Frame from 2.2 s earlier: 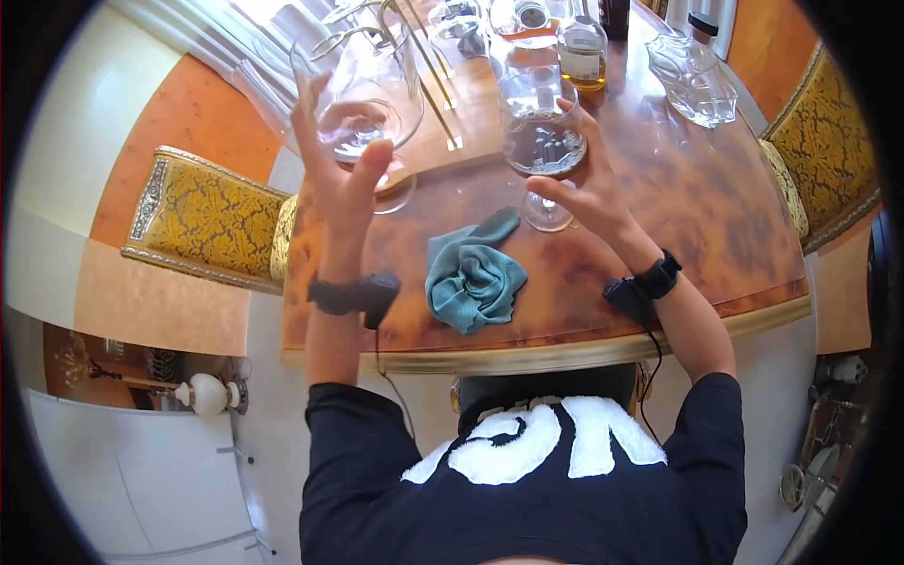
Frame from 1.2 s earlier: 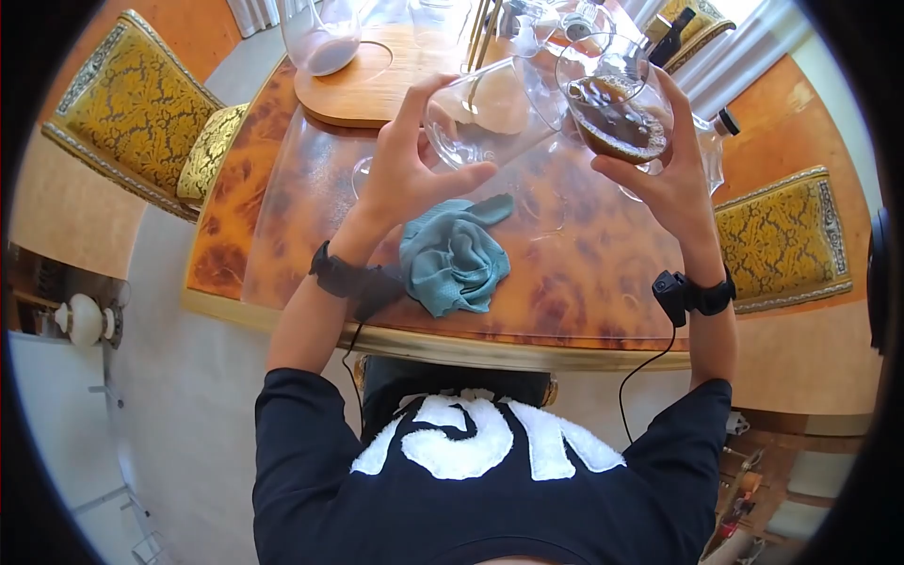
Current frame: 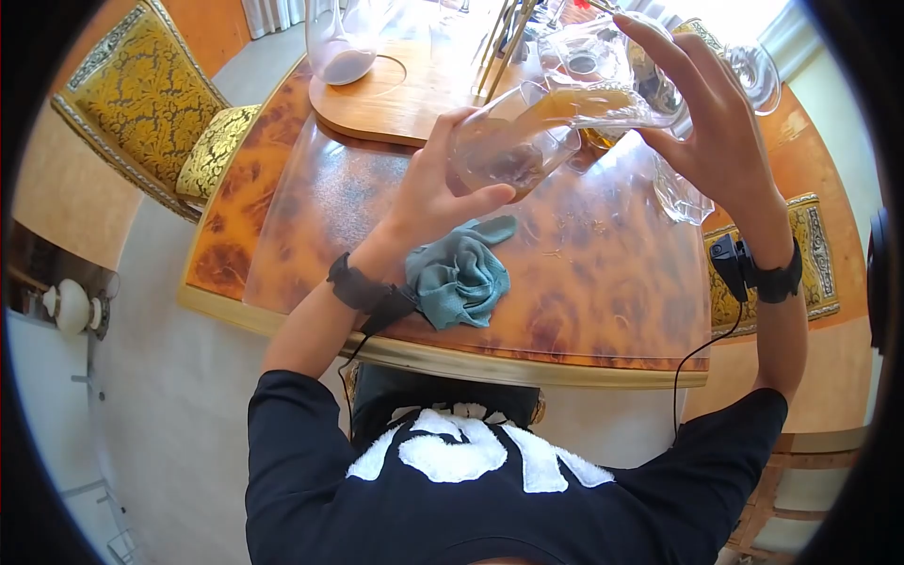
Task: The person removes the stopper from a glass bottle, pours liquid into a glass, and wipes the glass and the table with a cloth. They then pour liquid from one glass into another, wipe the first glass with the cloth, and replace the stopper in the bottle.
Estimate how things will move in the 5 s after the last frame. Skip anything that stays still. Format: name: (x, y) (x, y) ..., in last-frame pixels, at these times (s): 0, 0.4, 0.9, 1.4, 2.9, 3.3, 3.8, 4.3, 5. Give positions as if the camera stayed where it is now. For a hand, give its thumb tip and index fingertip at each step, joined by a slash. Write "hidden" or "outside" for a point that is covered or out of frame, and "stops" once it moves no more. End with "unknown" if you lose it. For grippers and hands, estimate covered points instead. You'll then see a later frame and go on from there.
wide-bowled wine glass: (501, 144) (498, 145) (497, 141) (489, 135) (597, 99) (613, 97) (651, 90) (686, 109) (688, 72)
narrower wine glass: (633, 85) (618, 78) (627, 79) (646, 101) (604, 194) (608, 185) stops
left hand: (511, 193)/(482, 113) (505, 188)/(480, 111) (498, 185)/(481, 114) (495, 179)/(474, 109) (581, 138)/(590, 45) (589, 137)/(611, 46) (624, 122)/(667, 40) (635, 111)/(732, 98) (662, 144)/(706, 22)
right hand: (637, 119)/(621, 25) (671, 71)/(585, 22) (606, 40)/(586, 12) (617, 146)/(668, 66) (580, 216)/(623, 163) (584, 217)/(628, 164) (587, 218)/(630, 164) (586, 219)/(634, 165) (588, 225)/(626, 167)

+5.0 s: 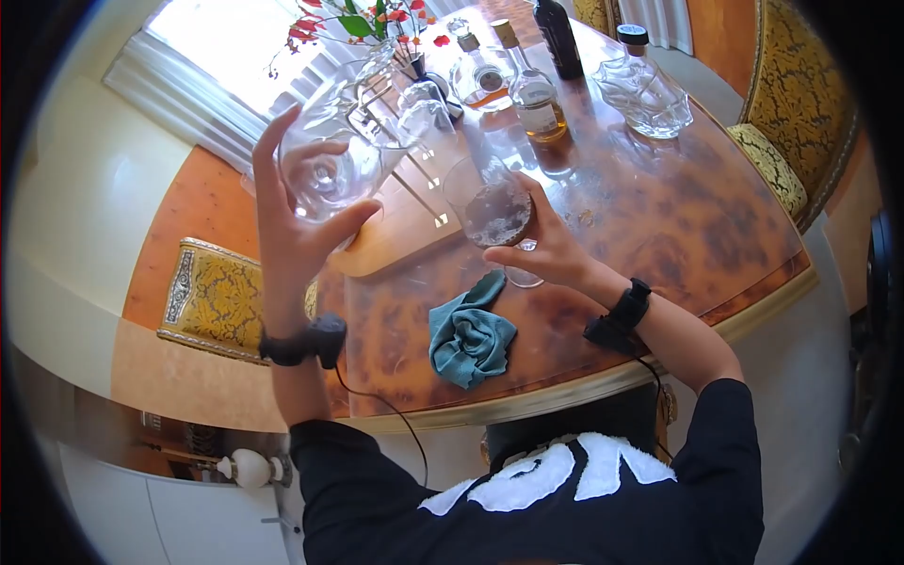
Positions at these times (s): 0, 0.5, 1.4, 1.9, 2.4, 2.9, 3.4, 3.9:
wide-bowled wine glass: (336, 158) (370, 249) (396, 269) (389, 271) (394, 269) (389, 269) (385, 258) (391, 218)
narrower wine glass: (490, 203) (491, 206) (442, 183) (410, 184) (378, 181) (399, 153) (490, 210) (513, 205)
left hand: (387, 207)/(310, 110) (397, 269)/(337, 235) (422, 298)/(375, 245) (416, 295)/(368, 249) (414, 297)/(378, 250) (411, 294)/(372, 249) (412, 281)/(367, 246) (406, 250)/(360, 197)
right hand: (490, 258)/(508, 174) (487, 260)/(499, 175) (471, 224)/(422, 136) (451, 201)/(364, 153) (421, 167)/(321, 177) (427, 204)/(391, 118) (483, 237)/(506, 165) (498, 245)/(520, 165)

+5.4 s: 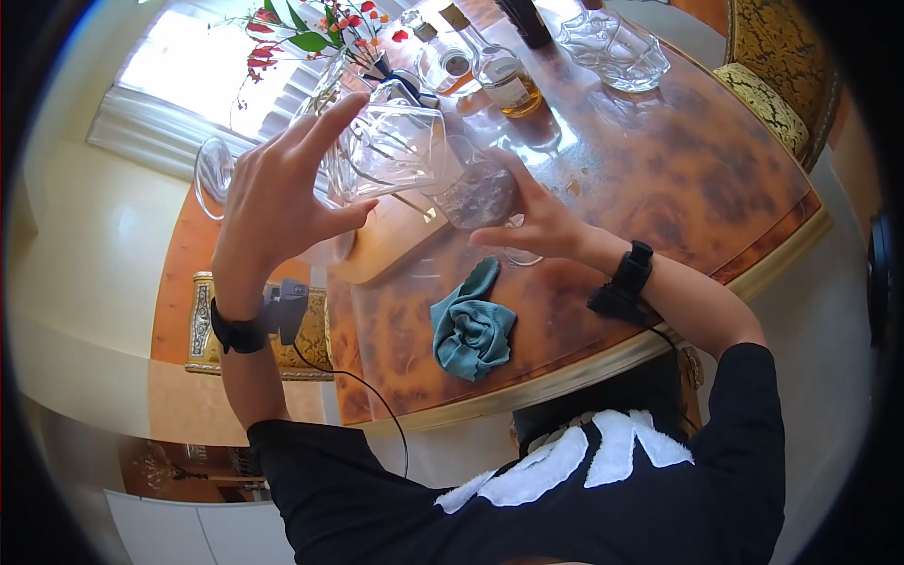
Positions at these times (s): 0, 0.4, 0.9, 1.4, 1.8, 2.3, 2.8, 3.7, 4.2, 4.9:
wide-bowled wine glass: (374, 153) (340, 190) (370, 260) (384, 276) (386, 277) (377, 277) (366, 277) (354, 264) (369, 210) (365, 181)
narrower wine glass: (473, 186) (476, 193) (471, 194) (454, 188) (403, 207) (351, 226) (318, 229) (465, 198) (473, 197) (473, 196)
left hand: (368, 196)/(368, 93) (386, 228)/(314, 153) (388, 276)/(334, 252) (416, 298)/(356, 256) (416, 298)/(359, 258) (408, 299)/(355, 264) (396, 297)/(346, 268) (384, 287)/(339, 262) (391, 243)/(330, 192) (372, 226)/(337, 146)
right hand: (477, 243)/(483, 151) (479, 241)/(483, 152) (475, 241)/(475, 156) (469, 244)/(454, 144) (441, 230)/(363, 171) (395, 226)/(302, 212) (359, 213)/(269, 228) (468, 239)/(473, 155) (472, 246)/(479, 154) (474, 248)/(477, 154)

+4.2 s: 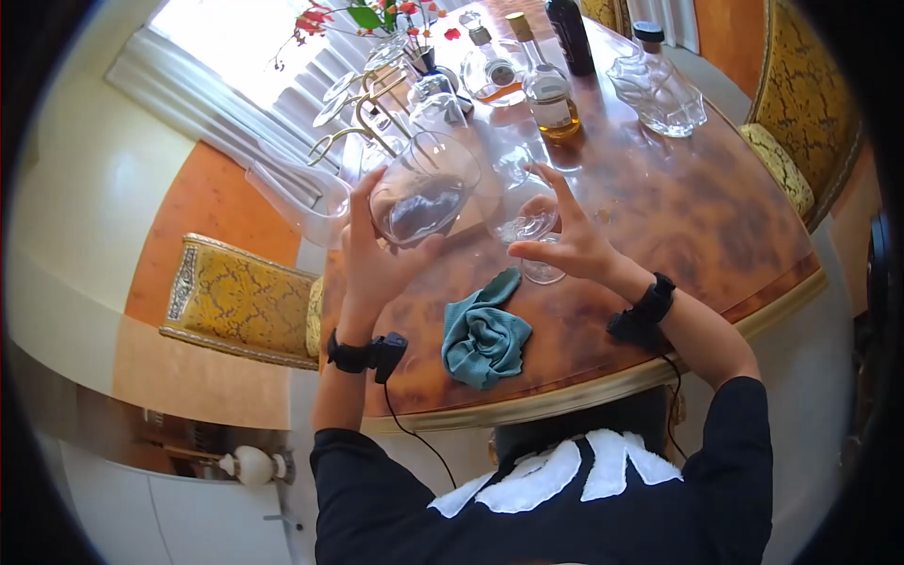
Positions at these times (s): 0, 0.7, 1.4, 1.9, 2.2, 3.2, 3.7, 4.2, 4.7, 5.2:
wide-bowled wine glass: (421, 195) (432, 163) (455, 143) (352, 194) (371, 226) (398, 261) (398, 257) (391, 255) (389, 246) (389, 223)
narrower wine glass: (523, 205) (525, 203) (522, 200) (519, 199) (520, 200) (459, 175) (401, 195) (357, 196) (507, 202) (517, 200)
left hand: (436, 234)/(382, 167) (431, 210)/(408, 120) (431, 189)/(455, 89) (371, 222)/(330, 178) (394, 253)/(338, 215) (428, 283)/(375, 239) (430, 276)/(370, 241) (422, 276)/(367, 244) (417, 265)/(369, 240) (414, 253)/(358, 216)
right hand: (515, 252)/(534, 164) (518, 254)/(535, 164) (521, 255)/(534, 165) (522, 255)/(537, 166) (520, 255)/(532, 166) (494, 217)/(437, 133) (447, 203)/(350, 171) (409, 198)/(306, 186) (498, 238)/(511, 158) (516, 251)/(533, 166)

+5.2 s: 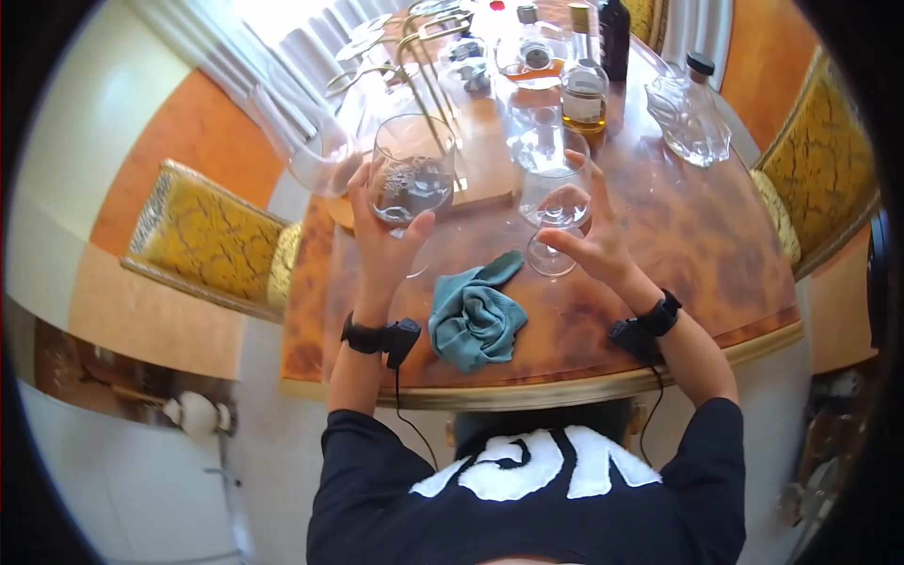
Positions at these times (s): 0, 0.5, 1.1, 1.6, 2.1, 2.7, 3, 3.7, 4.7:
wide-bowled wine glass: (411, 177) (461, 146) (493, 118) (532, 109) (411, 155) (417, 213) (421, 217) (420, 219) (406, 208)
narrower wine glass: (552, 184) (566, 203) (556, 183) (561, 189) (556, 189) (546, 188) (530, 180) (463, 148) (503, 163)
left hand: (434, 215)/(374, 162) (464, 195)/(430, 101) (484, 167)/(489, 66) (489, 150)/(559, 64) (435, 196)/(376, 129) (445, 242)/(381, 183) (448, 249)/(388, 186) (450, 247)/(393, 195) (440, 236)/(381, 193)
right hand: (541, 235)/(573, 154) (545, 241)/(576, 155) (547, 241)/(576, 154) (549, 242)/(576, 156) (545, 243)/(578, 156) (539, 236)/(566, 152) (521, 231)/(548, 136) (508, 182)/(426, 101) (498, 207)/(506, 117)

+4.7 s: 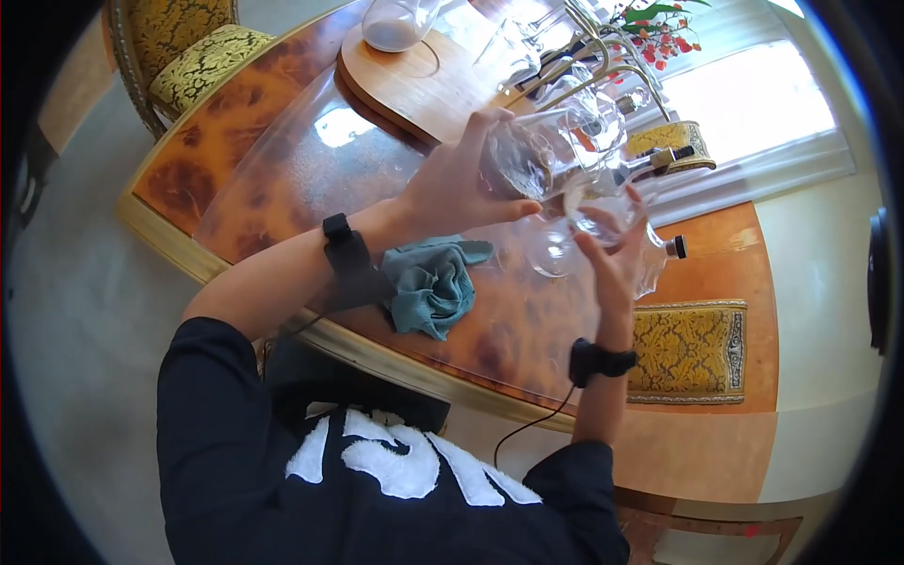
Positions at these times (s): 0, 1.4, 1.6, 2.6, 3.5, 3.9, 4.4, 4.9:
wide-bowled wine glass: (523, 158) (623, 168) (642, 178) (689, 152) (499, 137) (494, 131) stops
narrower wine glass: (600, 209) (575, 234) (579, 232) stops
sculpted clear glass bottle with black stopper: (643, 261) (643, 261) (643, 261) (643, 261) (643, 261) (643, 261) (637, 256) (622, 279)
left hand: (528, 211)/(510, 120) (623, 209)/(652, 142) (646, 221)/(669, 157) (685, 213)/(704, 143) (507, 183)/(493, 108) (515, 178)/(490, 105) (464, 87)/(436, 38) (415, 45)/(396, 21)
right hand: (575, 232)/(625, 186) (570, 269)/(608, 229) (570, 271)/(610, 230) (570, 270)/(613, 230) (566, 257)/(612, 225) (569, 264)/(623, 237) (688, 234)/(696, 244) (665, 259)/(666, 257)

